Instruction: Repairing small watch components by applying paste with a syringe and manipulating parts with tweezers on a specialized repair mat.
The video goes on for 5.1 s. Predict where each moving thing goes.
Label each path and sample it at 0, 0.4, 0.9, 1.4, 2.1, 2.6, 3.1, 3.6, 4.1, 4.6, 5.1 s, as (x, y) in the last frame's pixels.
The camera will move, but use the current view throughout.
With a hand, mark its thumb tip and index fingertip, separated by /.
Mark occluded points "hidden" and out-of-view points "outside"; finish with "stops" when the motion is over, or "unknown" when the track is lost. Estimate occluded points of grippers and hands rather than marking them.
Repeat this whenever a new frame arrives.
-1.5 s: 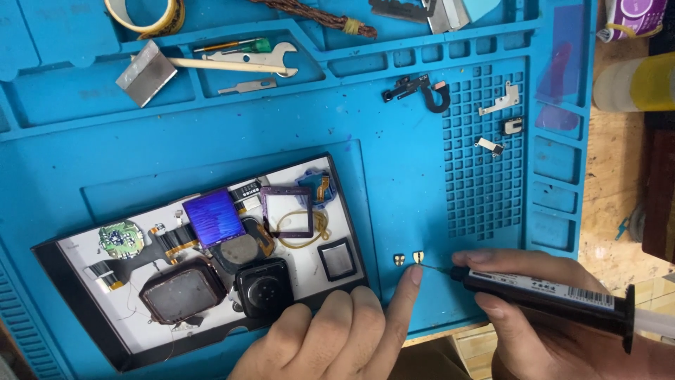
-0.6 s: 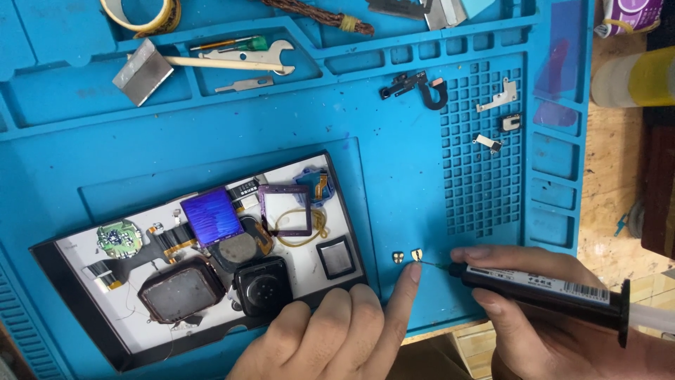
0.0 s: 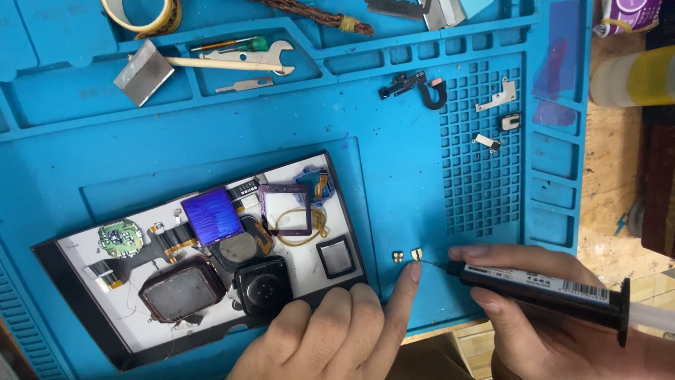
black paste syringe: (544, 290) (547, 292) (546, 292) (548, 295) (553, 284) (546, 280) (544, 280) (546, 281) (571, 274) (599, 232) (602, 211)
left hand: (380, 310)/(415, 267) (382, 308)/(414, 268) (381, 310)/(415, 268) (392, 318)/(414, 276) (389, 320)/(413, 277) (389, 320)/(413, 277) (391, 322)/(412, 278) (390, 319)/(412, 280) (389, 334)/(416, 286) (395, 375)/(421, 355) outside
right hand: (475, 277)/(473, 253) (476, 278)/(475, 254) (477, 273)/(472, 258) (479, 283)/(477, 260) (490, 279)/(485, 247) (476, 266)/(476, 247) (472, 276)/(469, 250) (477, 273)/(470, 243) (510, 264)/(508, 241) (620, 328)/outside outside

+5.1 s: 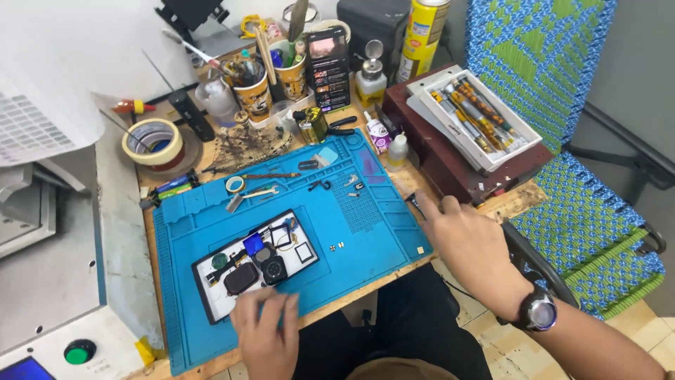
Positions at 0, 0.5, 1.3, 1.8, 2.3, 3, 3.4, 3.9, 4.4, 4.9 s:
metal tweezers: hidden hidden hidden hidden hidden (410, 314) (388, 293) (380, 287) (376, 281) (386, 272)
tiny watch part with two gold strips: (341, 245) (341, 245) (341, 245) (341, 245) (341, 245) (341, 245) (341, 245) (341, 245) (325, 247) (321, 245)
tiny watch part with four gold dots: (333, 248) (333, 248) (333, 248) (333, 248) (333, 248) (333, 248) (317, 259) stops
right hand: (442, 218)/(426, 194) (514, 120)/(507, 131) (497, 138)/(493, 135) unknown

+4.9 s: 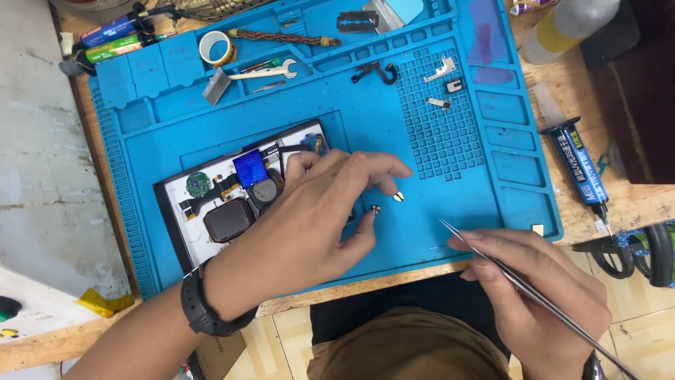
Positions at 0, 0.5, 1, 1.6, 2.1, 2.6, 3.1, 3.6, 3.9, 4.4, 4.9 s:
metal tweezers: (536, 297) (541, 284) (501, 224) (488, 220) (483, 242) (489, 243) (490, 246) (491, 246) (494, 249) (489, 237) (487, 234)
tiny watch part with two gold strips: (399, 196) (402, 203) (409, 170) (409, 175) (409, 171) (406, 170) stops
left hand: (367, 216)/(404, 176) (374, 207)/(394, 186) (382, 233)/(403, 178) (378, 211)/(401, 181) (381, 200)/(402, 175) stops
right hand: (476, 254)/(469, 238) (473, 245)/(473, 222) (460, 213)/(446, 200) (463, 231)/(447, 197) (470, 260)/(447, 216) (484, 264)/(451, 221) (484, 265)/(451, 222) (480, 265)/(448, 219) (487, 269)/(455, 223) (481, 259)/(451, 215) (477, 254)/(450, 214)

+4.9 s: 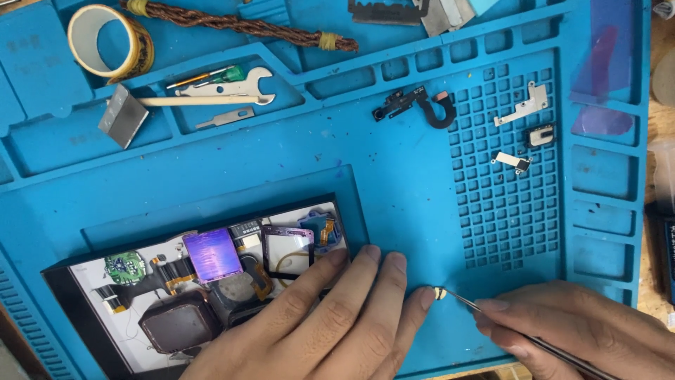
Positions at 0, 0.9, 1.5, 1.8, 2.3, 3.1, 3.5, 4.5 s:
metal tweezers: (529, 339) (532, 340) (550, 339) (545, 332) (536, 331) (533, 334) (539, 335) (539, 334)
tiny watch part with two gold strips: (440, 292) (441, 293) (429, 293) stops
left hand: (401, 343)/(428, 288) (402, 344)/(428, 289) (392, 343)/(419, 286) (398, 328)/(417, 286) stops
right hand: (512, 358)/(478, 298) (513, 358)/(479, 300) (518, 340)/(470, 296) (514, 334)/(468, 296) (503, 340)/(465, 296) (500, 348)/(461, 300) (501, 348)/(463, 299) (505, 349)/(466, 296)

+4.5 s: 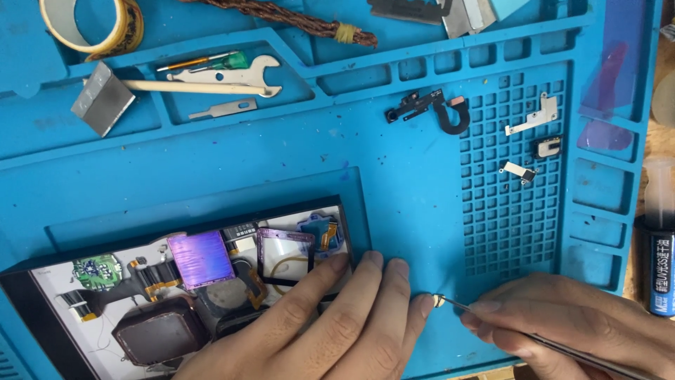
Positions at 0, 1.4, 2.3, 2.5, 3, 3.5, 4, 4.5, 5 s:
left hand: (407, 331)/(430, 292) (404, 339)/(429, 293) (403, 341)/(431, 295) (403, 344)/(431, 298) (404, 338)/(430, 295) (409, 336)/(430, 295) (409, 337)/(431, 295) (405, 337)/(428, 294) (403, 336)/(428, 295)
right hand: (509, 354)/(472, 301) (525, 355)/(473, 303) (545, 358)/(475, 307) (499, 350)/(468, 309) (503, 357)/(465, 309) stops

